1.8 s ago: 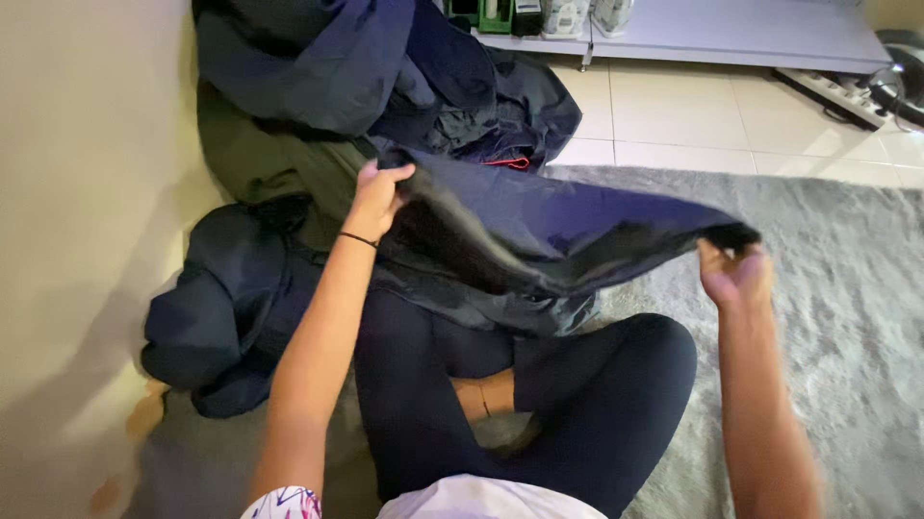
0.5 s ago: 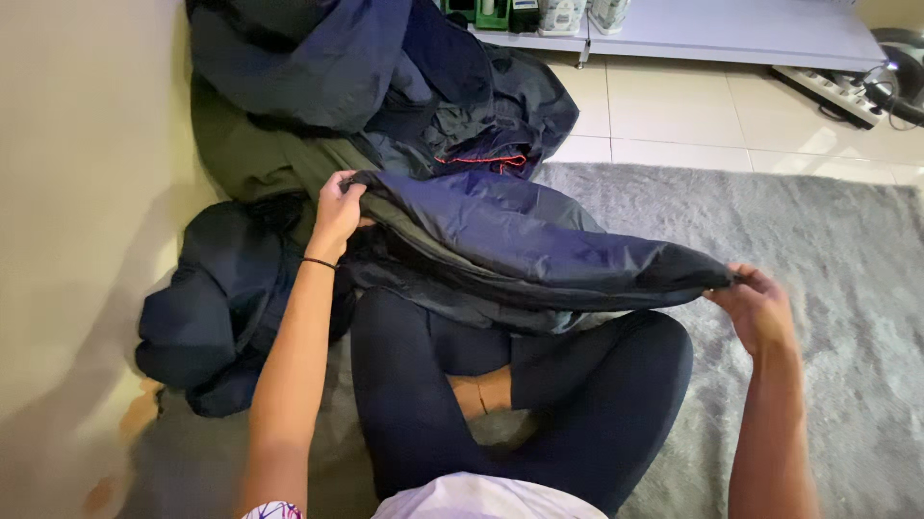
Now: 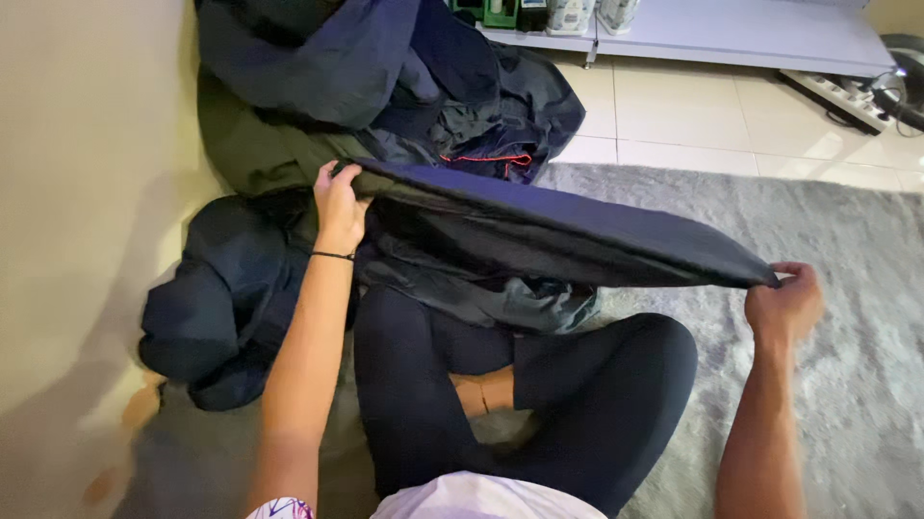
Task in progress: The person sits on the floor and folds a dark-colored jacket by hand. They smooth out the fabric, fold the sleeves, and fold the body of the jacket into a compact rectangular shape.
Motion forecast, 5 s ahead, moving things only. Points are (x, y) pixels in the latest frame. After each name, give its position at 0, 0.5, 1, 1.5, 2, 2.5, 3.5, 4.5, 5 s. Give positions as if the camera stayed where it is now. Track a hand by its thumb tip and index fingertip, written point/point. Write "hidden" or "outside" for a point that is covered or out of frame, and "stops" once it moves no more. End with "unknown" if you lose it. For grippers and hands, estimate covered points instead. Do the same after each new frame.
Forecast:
dark nylon jacket: (527, 242) (528, 253) (517, 265) (520, 268) (533, 272) (531, 265) (536, 274) (536, 267) (540, 274)
left hand: (358, 169)/(347, 160) (383, 160)/(374, 162) (558, 244)/(573, 184) (549, 252)/(562, 212) (512, 243)/(522, 222) (572, 269)/(572, 238) (564, 251)/(560, 224) (558, 220)/(558, 222) (510, 247)/(518, 226)
right hand: (768, 295)/(769, 270) (743, 290)/(733, 269) (558, 269)/(593, 189) (567, 251)/(574, 217) (593, 260)/(599, 245) (575, 250)/(591, 252) (586, 253)/(590, 249) (555, 281)/(580, 238) (662, 318)/(640, 300)

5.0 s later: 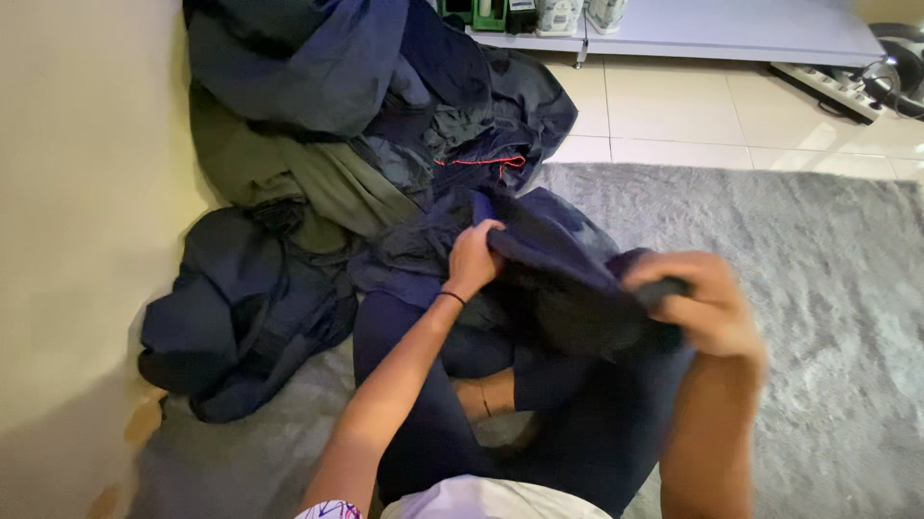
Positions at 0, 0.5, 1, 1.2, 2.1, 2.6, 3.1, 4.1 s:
dark nylon jacket: (534, 274) (575, 290) (542, 284) (547, 269) (542, 237) (555, 241) (568, 245) (559, 292)
left hand: (505, 248)/(512, 226) (443, 262)/(432, 234) (551, 224)/(552, 210) (518, 243)/(518, 222) (483, 187)/(476, 169) (494, 216)/(496, 219) (516, 252)/(482, 238) (471, 233)/(474, 230)
right hand: (656, 314)/(634, 296) outside/(912, 298) (554, 239)/(568, 230) (599, 209)/(592, 203) (605, 194)/(607, 187) (530, 293)/(529, 266) (547, 332)/(533, 320) (728, 370)/(732, 375)

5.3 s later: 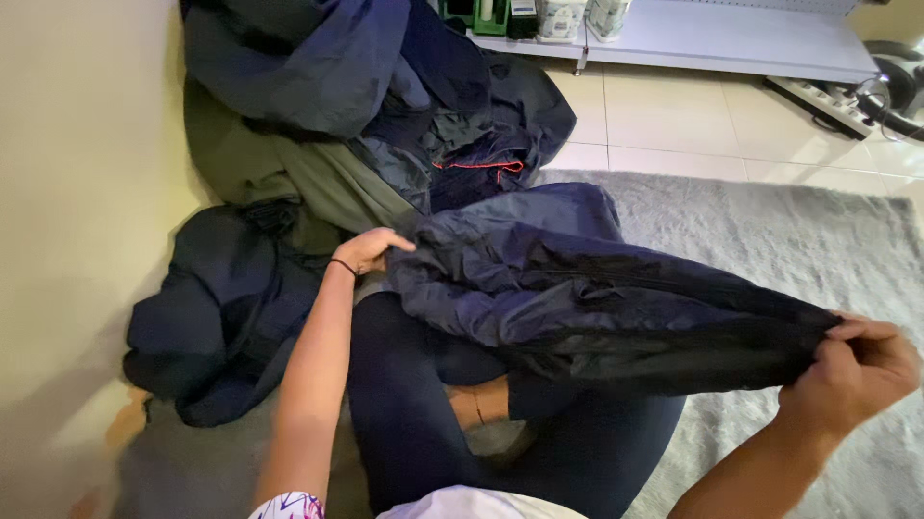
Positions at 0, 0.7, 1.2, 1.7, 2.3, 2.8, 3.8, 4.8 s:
dark nylon jacket: (577, 296) (556, 283) (546, 271) (551, 268) (549, 268) (539, 269) (505, 204) (510, 193)
left hand: (420, 250)/(416, 250) (334, 203)/(343, 201) (309, 177)/(308, 159) (318, 174)/(329, 180) (323, 187)/(332, 172) (337, 200)/(322, 182) (446, 100)/(438, 45) (477, 81)/(481, 62)
right hand: (822, 356)/(833, 339) (826, 336)/(846, 295) (817, 322)/(812, 300) (826, 319)/(828, 296) (843, 320)/(857, 301) (798, 292)/(810, 271) (515, 288)/(545, 259) (482, 261)/(501, 243)

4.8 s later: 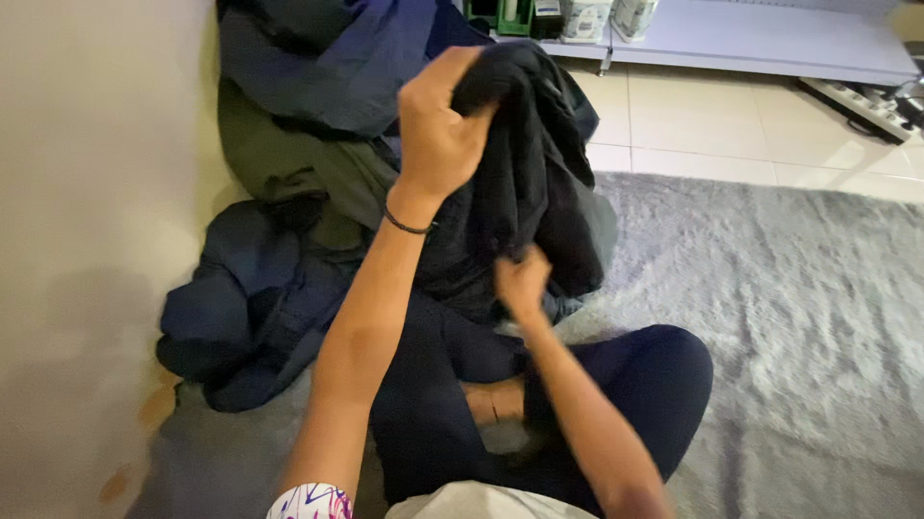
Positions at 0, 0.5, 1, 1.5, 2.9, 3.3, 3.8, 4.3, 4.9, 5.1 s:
dark nylon jacket: (527, 195) (490, 182) (461, 214) (454, 207) (479, 295) (490, 294) (496, 292) (484, 305) (472, 298) (479, 299)
left hand: (496, 84)/(501, 66) (383, 43)/(383, 26) (331, 66)/(334, 63) (325, 92)/(318, 80) (489, 429)/(518, 426) (438, 377)/(440, 349) (359, 330)/(350, 335) (356, 334)/(348, 334) (357, 340)/(344, 340) (358, 342)/(344, 340)
right hand: (497, 261)/(516, 244) (595, 254)/(594, 217) (576, 315)/(591, 291) (658, 242)/(627, 251) (503, 238)/(501, 222) (526, 247)/(530, 254) (636, 252)/(639, 238) (618, 269)/(625, 275) (591, 222)/(601, 229) (560, 220)/(595, 234)

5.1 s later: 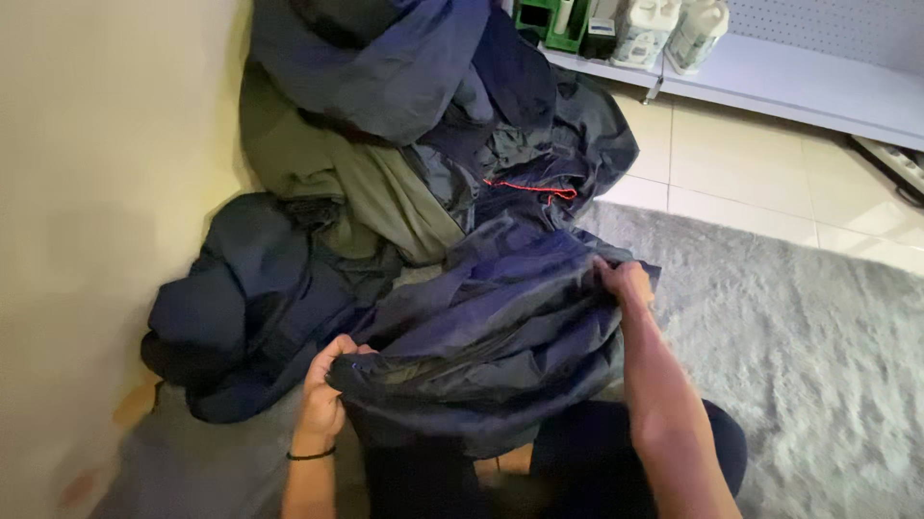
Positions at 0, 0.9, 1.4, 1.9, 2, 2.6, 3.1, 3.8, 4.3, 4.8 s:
dark nylon jacket: (498, 339) (557, 240) (532, 322) (532, 330) (532, 330) (541, 328) (537, 336) (523, 322) (520, 317) (510, 314)
left hand: (365, 380)/(349, 375) (359, 162)/(359, 159) (346, 307)/(362, 282) (355, 355)/(369, 304) (380, 352)/(391, 311) (385, 251)/(379, 264) (465, 276)/(476, 238) (411, 240)/(405, 231) (384, 214)/(375, 223) (390, 260)/(356, 236)
right hand: (593, 260)/(627, 278) outside (704, 398)/(726, 415) (674, 390)/(676, 377) (680, 367)/(686, 369) (772, 363)/(764, 346) (551, 340)/(570, 314) (630, 301)/(638, 277) (639, 357)/(635, 349) (593, 356)/(612, 300)

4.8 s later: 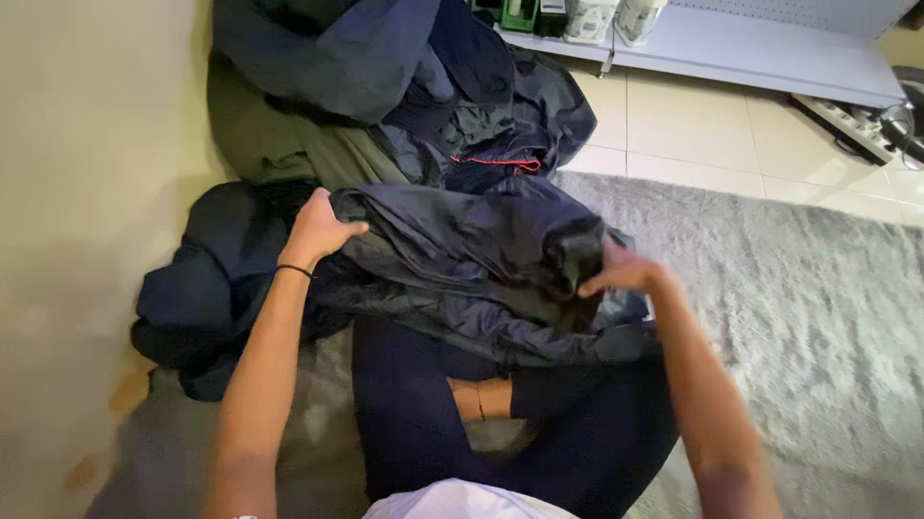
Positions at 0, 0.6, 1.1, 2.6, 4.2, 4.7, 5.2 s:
dark nylon jacket: (484, 271) (483, 274) (495, 266) (498, 262) (535, 159) (569, 156) (592, 98)
left hand: (369, 228)/(336, 209) (329, 240)/(334, 209) (320, 206)/(304, 203) (314, 192)/(315, 179) (249, 42)/(236, 12) outside (313, 116)/(258, 34)
right hand: (560, 301)/(577, 254) (593, 246)/(601, 253) (677, 230)/(674, 229) (742, 261)/(736, 243) (898, 157)/(900, 148) (818, 111)/(856, 81) unknown

